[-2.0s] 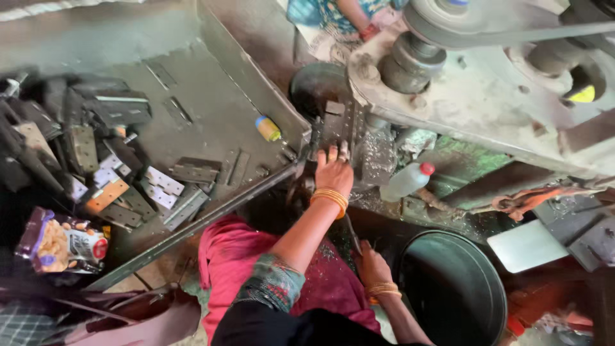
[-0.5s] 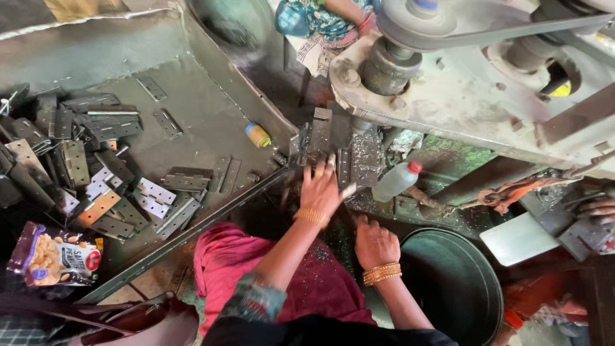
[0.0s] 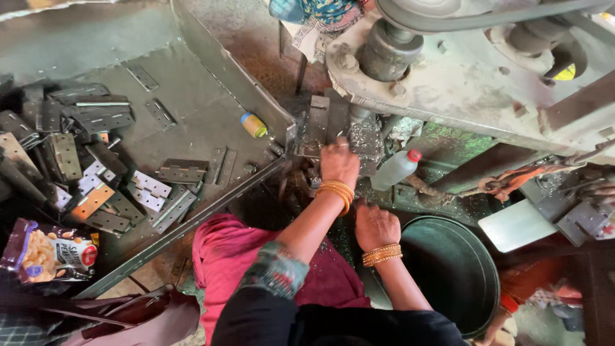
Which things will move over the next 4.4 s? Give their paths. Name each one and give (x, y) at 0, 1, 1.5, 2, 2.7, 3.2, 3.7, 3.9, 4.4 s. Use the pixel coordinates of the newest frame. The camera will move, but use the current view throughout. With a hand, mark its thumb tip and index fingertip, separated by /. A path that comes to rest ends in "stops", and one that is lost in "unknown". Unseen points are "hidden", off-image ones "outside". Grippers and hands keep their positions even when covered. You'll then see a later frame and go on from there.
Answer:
metal machine lever handle: (357, 205) (350, 231) (350, 228) (350, 218) (346, 211) (354, 215) (350, 214) (350, 216) (354, 225)
dark steel hinge: (339, 140) (335, 136) (339, 130) (330, 119) (228, 147) (220, 146) stops
dark steel hinge: (184, 170) (184, 170) (184, 170) (184, 170) (184, 170) (199, 170) (329, 145) (329, 161) (333, 146)
left hand: (345, 161)/(342, 156) (337, 155)/(335, 145) (335, 152)/(335, 145) (339, 142)/(334, 132) (223, 155)/(219, 139) (193, 164)/(194, 162) (334, 158)/(332, 148) (334, 178)/(328, 169) (334, 169)/(333, 162)
right hand: (363, 219)/(363, 215) (351, 237)/(360, 234) (354, 237)/(362, 232) (353, 235)/(364, 231) (352, 223)/(362, 219) (356, 227)/(367, 223) (354, 229)/(363, 218) (352, 231)/(362, 219) (350, 244)/(358, 239)

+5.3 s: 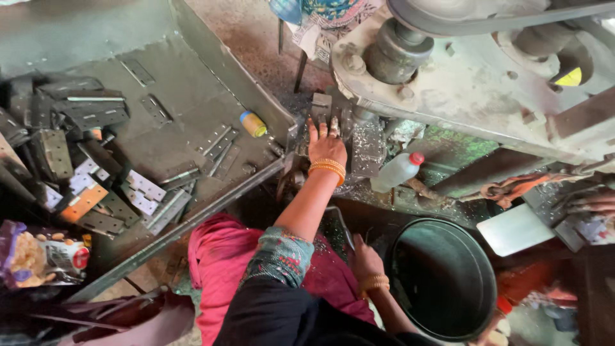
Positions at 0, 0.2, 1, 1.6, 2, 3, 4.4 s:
metal machine lever handle: (348, 235) (349, 220) (352, 209) (348, 227) (349, 230) (345, 214) (347, 220)
dark steel hinge: (338, 125) (336, 125) (331, 153) (336, 140) (337, 134) (275, 163) (255, 163)
dark steel hinge: (223, 160) (223, 160) (223, 160) (223, 160) (223, 160) (223, 160) (241, 160)
left hand: (335, 143)/(335, 134) (334, 152)/(332, 140) (337, 174)/(332, 174) (334, 162)/(332, 161) (336, 152)/(334, 148) (280, 164)/(279, 159) (236, 164)/(223, 156)
right hand: (349, 244)/(357, 236) (349, 235)/(359, 227) (353, 226)/(361, 216) (349, 240)/(358, 237) (350, 243)/(359, 237) (347, 223)/(355, 214) (346, 230)/(358, 222)

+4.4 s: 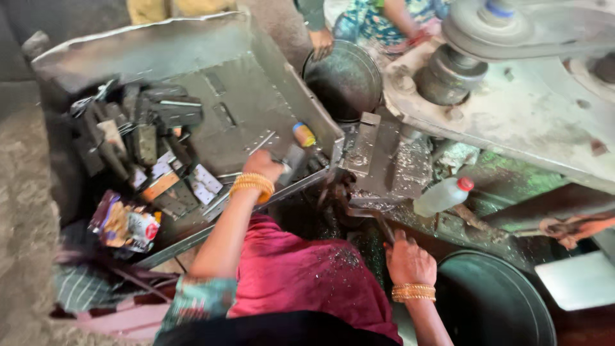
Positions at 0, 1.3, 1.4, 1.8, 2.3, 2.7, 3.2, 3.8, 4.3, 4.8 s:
metal machine lever handle: (386, 231) (389, 249) (393, 244) (394, 238) (391, 229) (394, 229) (394, 232) (390, 251) (387, 254) (390, 248)
dark steel hinge: (289, 163) (383, 151) (385, 148) (390, 140) (376, 172) (398, 159) (385, 175) (384, 157) (387, 156) (388, 145)
left hand: (285, 167)/(274, 160) (382, 172)/(381, 162) (380, 171)/(380, 161) (382, 167)/(382, 159) (376, 193)/(370, 174) (405, 172)/(403, 171) (380, 183)/(381, 174) (385, 175)/(380, 163) (385, 172)/(381, 166) (381, 171)/(379, 164)
right hand: (385, 240)/(398, 233) (388, 258)/(398, 257) (388, 260)/(398, 260) (388, 259)/(397, 259) (392, 241)/(403, 233) (395, 240)/(404, 232) (392, 242)/(403, 235) (389, 261)/(400, 252) (389, 262)/(398, 260) (390, 261)/(400, 259)

